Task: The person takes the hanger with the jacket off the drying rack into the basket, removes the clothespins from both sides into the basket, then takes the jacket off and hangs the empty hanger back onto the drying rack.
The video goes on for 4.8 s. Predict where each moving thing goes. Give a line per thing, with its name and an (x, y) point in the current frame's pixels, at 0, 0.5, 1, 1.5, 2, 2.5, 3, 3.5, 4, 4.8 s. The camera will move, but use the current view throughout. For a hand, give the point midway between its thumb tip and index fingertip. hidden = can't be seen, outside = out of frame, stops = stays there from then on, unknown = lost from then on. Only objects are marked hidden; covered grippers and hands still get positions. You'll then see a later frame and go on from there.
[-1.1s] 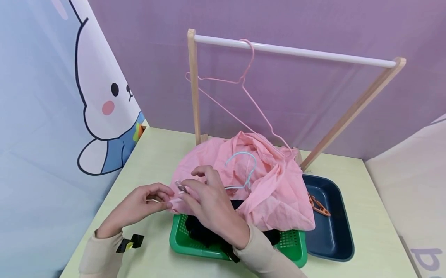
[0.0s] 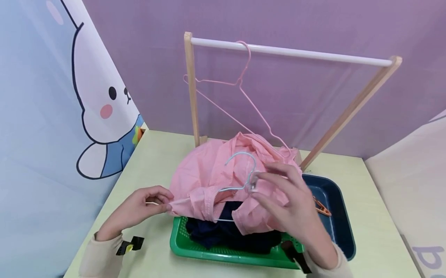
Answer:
pale pink clothespin: (252, 182) (317, 176) (320, 187) (315, 190) (321, 194) (321, 194) (321, 194) (321, 194) (321, 194) hidden
left hand: (170, 204) (170, 204) (169, 204) (169, 204) (170, 203) (171, 201) (172, 197) (176, 192) (186, 193) unknown
right hand: (255, 187) (318, 180) (319, 190) (317, 193) (292, 208) (290, 211) (290, 210) stops

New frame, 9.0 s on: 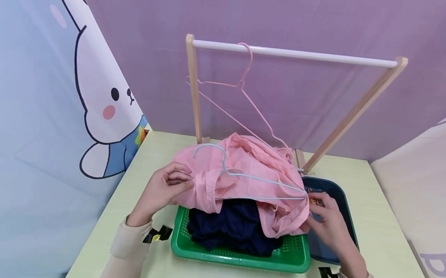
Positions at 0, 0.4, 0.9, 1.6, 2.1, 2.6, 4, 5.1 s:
pink jacket: (245, 179) (246, 179) (245, 180) (240, 177) (233, 177) (238, 179) (242, 181) (242, 183)
light blue wire hanger: (226, 177) (226, 176) (229, 177) (233, 179) (236, 180) (247, 179) (331, 180) (370, 173)
left hand: (190, 179) (191, 179) (193, 180) (196, 183) (198, 184) (198, 185) (180, 182) (168, 216)
right hand: (299, 210) (296, 219) (296, 197) (242, 179) (239, 179) (251, 176) (339, 178) (381, 172)

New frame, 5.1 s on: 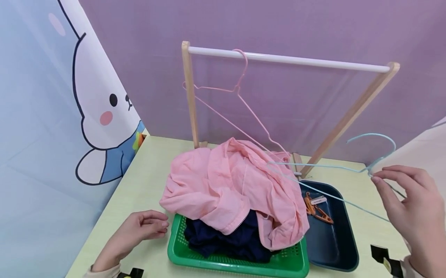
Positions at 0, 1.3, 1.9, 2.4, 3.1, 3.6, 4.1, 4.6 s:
light blue wire hanger: (366, 178) (331, 137) (315, 107) (304, 100) (297, 105) stops
right hand: (377, 176) (339, 134) (322, 104) (308, 98) (303, 104) (301, 131) (291, 182) (251, 187)

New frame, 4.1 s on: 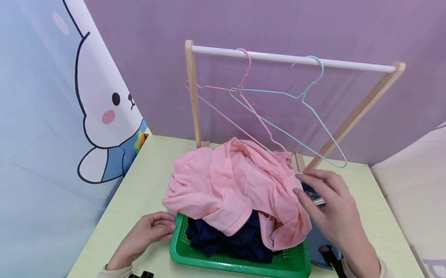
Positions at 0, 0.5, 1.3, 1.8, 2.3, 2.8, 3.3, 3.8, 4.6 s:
pink jacket: (241, 188) (241, 188) (241, 188) (233, 195) (235, 192) (249, 190) (252, 191) (251, 191) (254, 194)
right hand: (295, 184) (254, 189) (172, 191) (180, 198) (194, 183) (250, 210) (250, 223) (249, 221) (275, 186)

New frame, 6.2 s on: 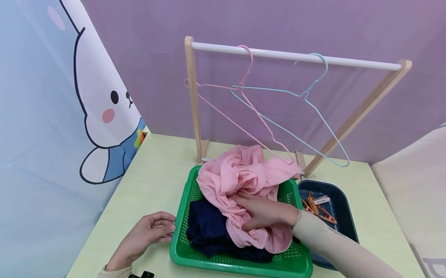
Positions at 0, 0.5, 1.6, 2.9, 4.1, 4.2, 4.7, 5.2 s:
pink jacket: (248, 193) (248, 193) (250, 196) (247, 196) (240, 193) (240, 193) (241, 199) (241, 201)
right hand: (234, 211) (236, 210) (284, 163) (250, 200) (227, 219) (231, 216) (225, 162) (219, 168)

